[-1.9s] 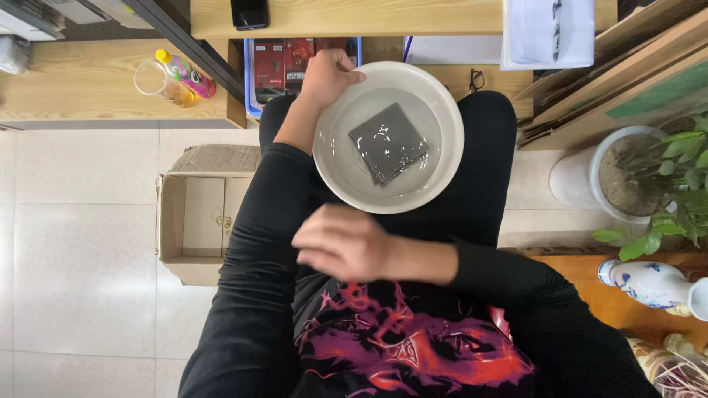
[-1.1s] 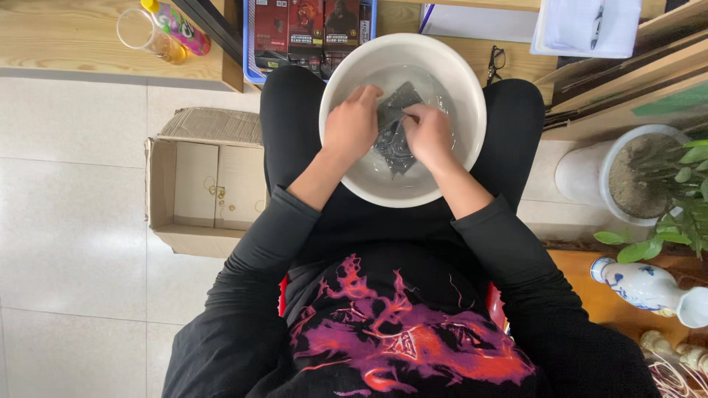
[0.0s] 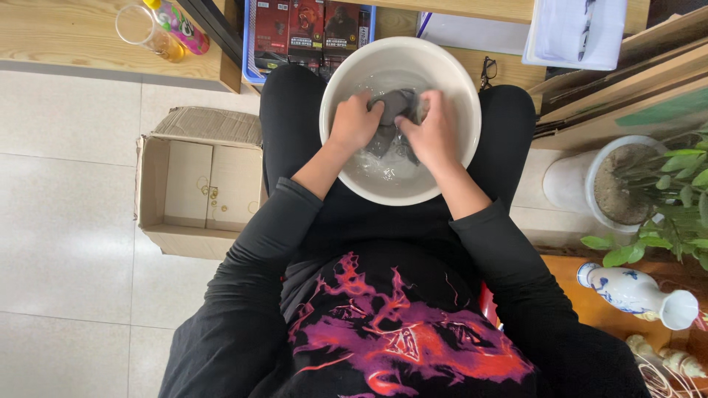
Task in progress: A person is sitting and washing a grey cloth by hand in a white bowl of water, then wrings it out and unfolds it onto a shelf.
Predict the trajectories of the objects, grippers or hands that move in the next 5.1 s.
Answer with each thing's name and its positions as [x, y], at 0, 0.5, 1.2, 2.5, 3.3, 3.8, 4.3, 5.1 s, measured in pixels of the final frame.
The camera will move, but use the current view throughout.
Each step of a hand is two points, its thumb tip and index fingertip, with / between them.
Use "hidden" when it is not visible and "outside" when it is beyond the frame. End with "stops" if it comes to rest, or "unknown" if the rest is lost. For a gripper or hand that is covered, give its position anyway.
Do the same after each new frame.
grey cloth: [392, 119] [392, 114] [392, 125] [388, 140] [390, 129] [394, 113] [392, 104] [395, 122]
left hand: [379, 109]/[372, 108] [364, 123]/[364, 116] [364, 122]/[362, 121] [389, 94]/[396, 109] [388, 100]/[382, 100] [374, 115]/[360, 106] [384, 83]/[397, 94] [398, 114]/[371, 102]
right hand: [397, 128]/[422, 105] [411, 117]/[421, 116] [414, 129]/[420, 126] [396, 97]/[390, 118] [391, 101]/[388, 117] [417, 106]/[425, 108] [390, 103]/[390, 128] [401, 111]/[420, 105]

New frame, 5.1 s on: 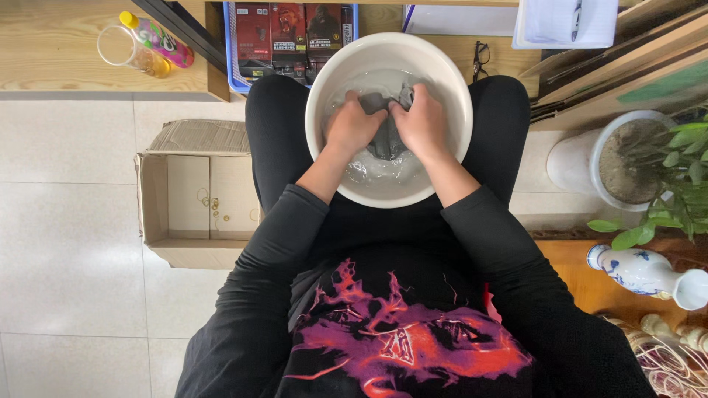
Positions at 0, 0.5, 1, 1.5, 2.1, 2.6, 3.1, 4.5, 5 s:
grey cloth: [385, 122] [388, 124] [382, 125] [384, 123] [383, 122] [381, 134] [386, 128] [419, 93] [384, 106]
left hand: [387, 114]/[360, 103] [390, 97]/[388, 105] [377, 91]/[386, 106] [379, 95]/[372, 98] [366, 108]/[367, 109] [381, 97]/[393, 108] [384, 100]/[395, 111] [368, 112]/[372, 110] [370, 94]/[353, 103]
right hand: [390, 110]/[410, 102] [396, 80]/[397, 95] [382, 104]/[381, 125] [404, 92]/[410, 103] [401, 115]/[412, 110] [384, 93]/[380, 118] [392, 95]/[388, 117] [432, 67]/[442, 70] [373, 127]/[364, 122]

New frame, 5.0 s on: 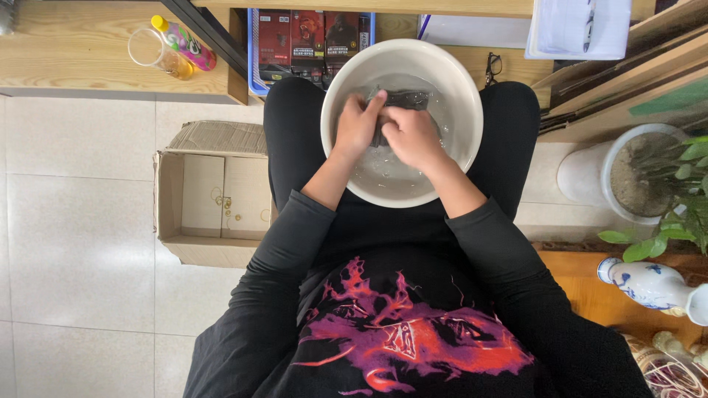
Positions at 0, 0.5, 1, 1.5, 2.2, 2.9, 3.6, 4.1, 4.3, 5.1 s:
grey cloth: [398, 108] [394, 123] [398, 125] [398, 131] [396, 122] [395, 128] [400, 127] [398, 120] stops
left hand: [385, 95]/[368, 105] [375, 127]/[360, 114] [391, 99]/[391, 112] [398, 108]/[402, 129] [384, 121]/[370, 119] [395, 99]/[402, 119] [394, 102]/[406, 120] [384, 109]/[381, 122] [374, 124]/[369, 118] [397, 99]/[409, 115]
right hand: [387, 128]/[378, 123] [408, 134]/[423, 113] [412, 88]/[411, 107] [401, 101]/[391, 110] [414, 123]/[413, 104] [403, 97]/[396, 113] [408, 101]/[398, 118] [411, 112]/[421, 99] [420, 130]/[425, 112] [405, 89]/[401, 110]

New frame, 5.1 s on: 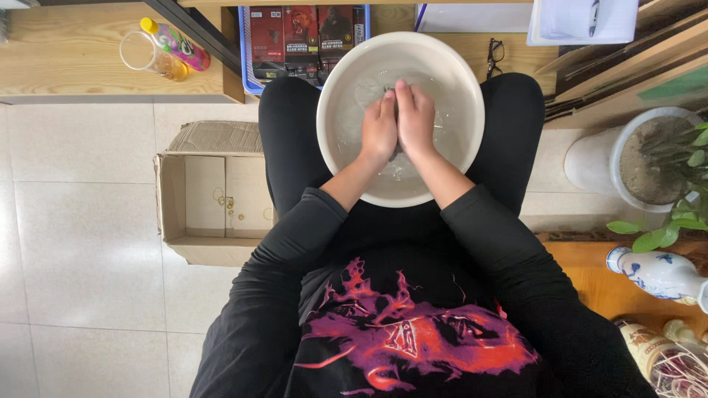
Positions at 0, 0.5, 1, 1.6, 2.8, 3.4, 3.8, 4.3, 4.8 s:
grey cloth: [396, 119] [388, 134] [395, 130] [393, 121] [398, 124] [396, 127] [405, 120] [430, 95] [413, 101]
left hand: [393, 96]/[406, 112] [383, 94]/[395, 105] [386, 110]/[399, 124] [381, 126]/[366, 115] [381, 143]/[379, 127] [377, 154]/[376, 126] [419, 171]/[397, 91] [400, 137]/[401, 100] [390, 143]/[397, 133]
right hand: [401, 86]/[397, 107] [394, 102]/[385, 123] [397, 92]/[393, 114] [408, 116]/[415, 112] [415, 108]/[415, 103] [419, 124]/[422, 120] [412, 97]/[420, 101] [473, 54]/[483, 62] [434, 74]/[445, 81]

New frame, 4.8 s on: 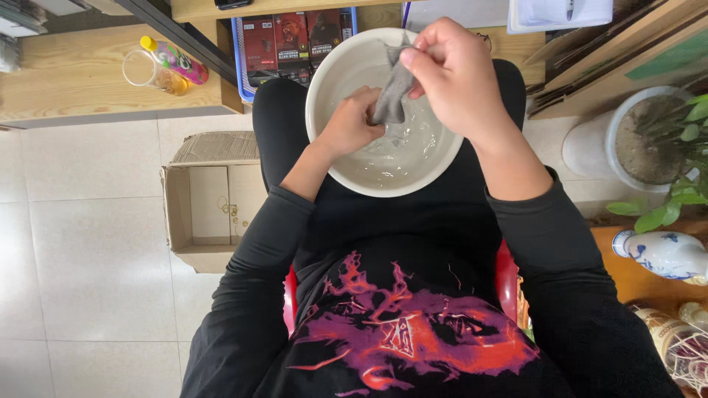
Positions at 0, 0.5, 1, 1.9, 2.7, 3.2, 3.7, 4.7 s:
grey cloth: [394, 88] [396, 90] [379, 93] [394, 111] [379, 106] [380, 111] [383, 111] [372, 98]
left hand: [377, 133]/[383, 122] [347, 111]/[363, 94] [365, 98]/[375, 83] [368, 113]/[379, 85] [362, 105]/[366, 104] [389, 136]/[374, 138] [369, 137]/[377, 98] [365, 111]/[367, 115]
right hand: [407, 57]/[418, 63] [451, 71]/[451, 80] [381, 132]/[390, 68] [374, 130]/[381, 129] [385, 129]/[391, 118] [395, 103]/[395, 110] [387, 134]/[390, 128] [386, 102]/[382, 105]

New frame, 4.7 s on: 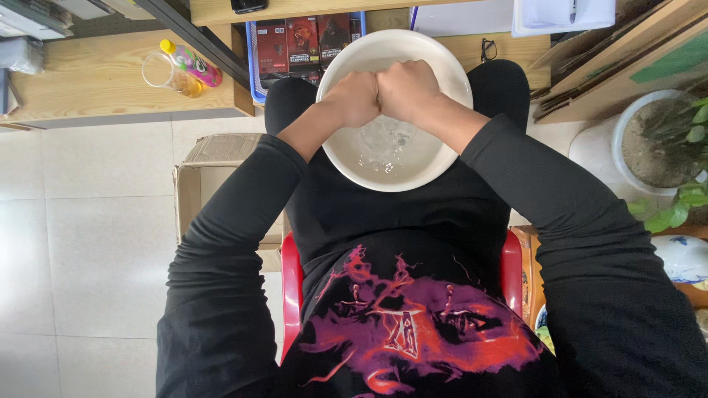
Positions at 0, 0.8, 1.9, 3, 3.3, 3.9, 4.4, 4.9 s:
grey cloth: [378, 97] [391, 108] [386, 96] [383, 99] [383, 99] [375, 76] [383, 68] [390, 76]
left hand: [372, 109]/[373, 114] [377, 135]/[388, 97] [388, 118]/[378, 113] [389, 103]/[395, 86] [367, 111]/[371, 116] [385, 104]/[369, 96] [393, 98]/[371, 89] [396, 107]/[376, 103]
right hand: [392, 101]/[387, 104] [396, 133]/[409, 136] [404, 84]/[398, 89] [392, 142]/[411, 116] [401, 105]/[402, 109] [402, 61]/[398, 75] [397, 54]/[388, 53] [413, 87]/[407, 76]

